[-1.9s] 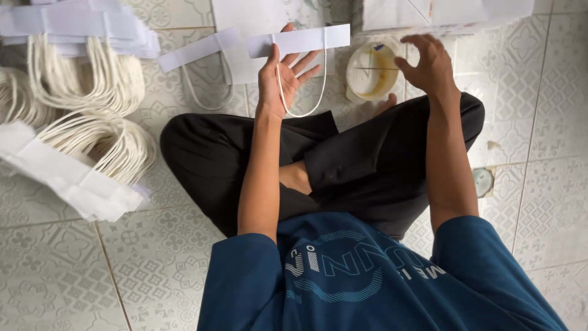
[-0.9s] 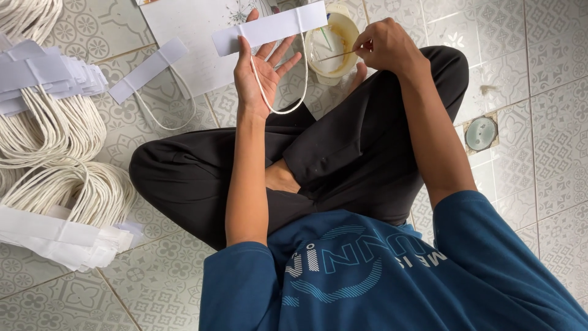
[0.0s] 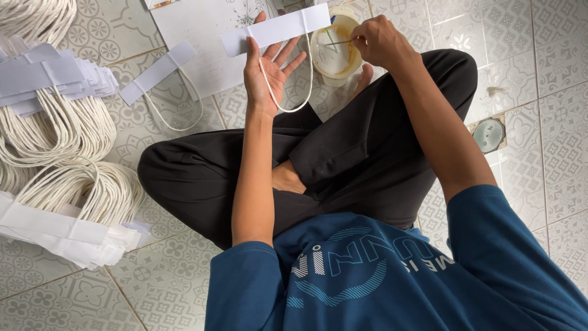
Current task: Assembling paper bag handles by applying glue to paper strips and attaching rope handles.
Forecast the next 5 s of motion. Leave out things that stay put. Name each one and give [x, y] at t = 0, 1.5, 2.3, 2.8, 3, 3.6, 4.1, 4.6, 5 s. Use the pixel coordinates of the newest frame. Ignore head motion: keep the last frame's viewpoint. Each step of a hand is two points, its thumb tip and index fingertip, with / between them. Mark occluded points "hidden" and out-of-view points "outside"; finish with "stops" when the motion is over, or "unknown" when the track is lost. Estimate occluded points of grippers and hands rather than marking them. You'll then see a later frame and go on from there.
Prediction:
thin glue applicator stick: [342, 42] [351, 52] [336, 5] [312, 24] [319, 19] [330, 14] outside [355, 21] [360, 36]
left hand: [248, 41]/[261, 15] [243, 42]/[259, 16] [249, 37]/[276, 13] [251, 37]/[279, 15] [251, 37]/[278, 16] [247, 38]/[276, 15] [242, 40]/[268, 17] [252, 42]/[276, 27] [248, 42]/[274, 27]
right hand: [359, 39]/[351, 35] [371, 46]/[359, 44] [345, 7]/[343, 5] [338, 20]/[333, 16] [346, 17]/[340, 12] [354, 11]/[349, 7] [374, 0]/outside [370, 20]/[366, 15] [379, 34]/[371, 28]

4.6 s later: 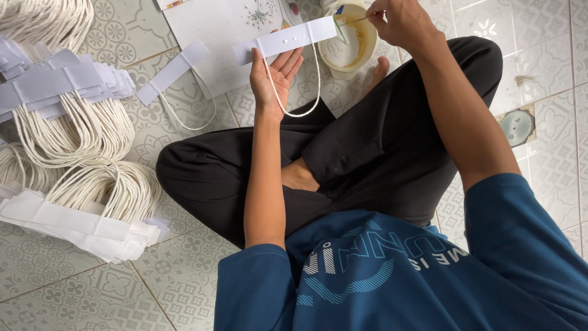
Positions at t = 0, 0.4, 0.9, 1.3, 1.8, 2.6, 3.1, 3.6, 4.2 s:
white paper strip with rope handle: [285, 40] [284, 39] [279, 36] [281, 36] [292, 38] [302, 41] [306, 41] stops
thin glue applicator stick: [358, 20] [365, 35] [380, 27] [380, 26] [366, 17] [344, 17] [318, 28] [311, 27] [308, 30]
left hand: [253, 49]/[277, 32] [250, 49]/[276, 32] [246, 48]/[270, 28] [246, 48]/[270, 28] [257, 47]/[283, 28] [267, 48]/[295, 30] [270, 47]/[309, 38] [268, 48]/[304, 35] [268, 48]/[302, 34]
right hand: [374, 18]/[370, 13] [385, 32]/[377, 26] [402, 26]/[400, 18] [399, 21]/[402, 11] [389, 13]/[385, 5] [365, 12]/[360, 2] [343, 21]/[337, 15] [336, 19]/[329, 12] [334, 22]/[325, 17]

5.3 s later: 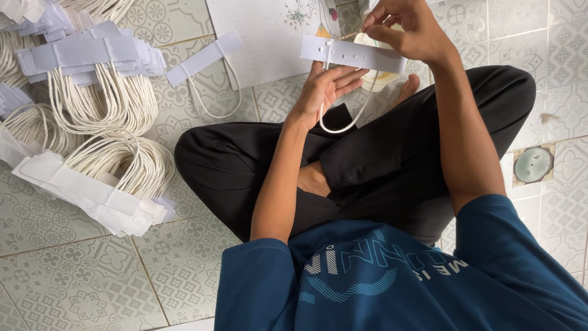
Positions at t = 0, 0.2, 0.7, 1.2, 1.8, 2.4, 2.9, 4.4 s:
white paper strip with rope handle: [353, 54] [347, 54] [335, 52] [298, 50] [302, 46] [333, 85] [335, 88] [330, 84]
thin glue applicator stick: [349, 37] [346, 44] [334, 40] [382, 49] [394, 28] [340, 47] [341, 49] [345, 64]
left hand: [341, 72]/[341, 56] [330, 68]/[334, 45] [311, 58]/[317, 53] [273, 54]/[279, 57] [280, 55]/[289, 55] [312, 82]/[326, 75] [316, 86]/[326, 76] [308, 78]/[320, 74]
right hand: [370, 33]/[366, 27] [371, 41]/[364, 34] [353, 44]/[351, 42] [403, 44]/[398, 37] [419, 27]/[413, 21] [360, 39]/[356, 34] [361, 40]/[358, 34] [367, 50]/[358, 44]

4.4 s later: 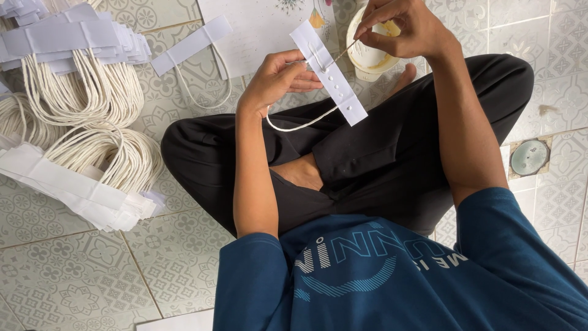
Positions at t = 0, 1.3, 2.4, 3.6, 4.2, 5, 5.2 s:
white paper strip with rope handle: [328, 73] [321, 63] [310, 56] [304, 53] [303, 52] [312, 53] [317, 55]
thin glue applicator stick: [344, 52] [345, 60] [345, 58] [351, 62] [354, 58] [345, 56] [341, 50]
left hand: [306, 66]/[318, 63] [295, 57]/[304, 61] [282, 53]/[293, 52] [276, 52]/[286, 54] [275, 51]/[283, 55] [284, 52]/[293, 50] [289, 53]/[302, 49]
right hand: [367, 38]/[357, 31] [367, 47]/[357, 38] [365, 47]/[354, 38] [374, 51]/[360, 43] [375, 47]/[366, 39] [368, 43]/[360, 33] [367, 38]/[358, 29]

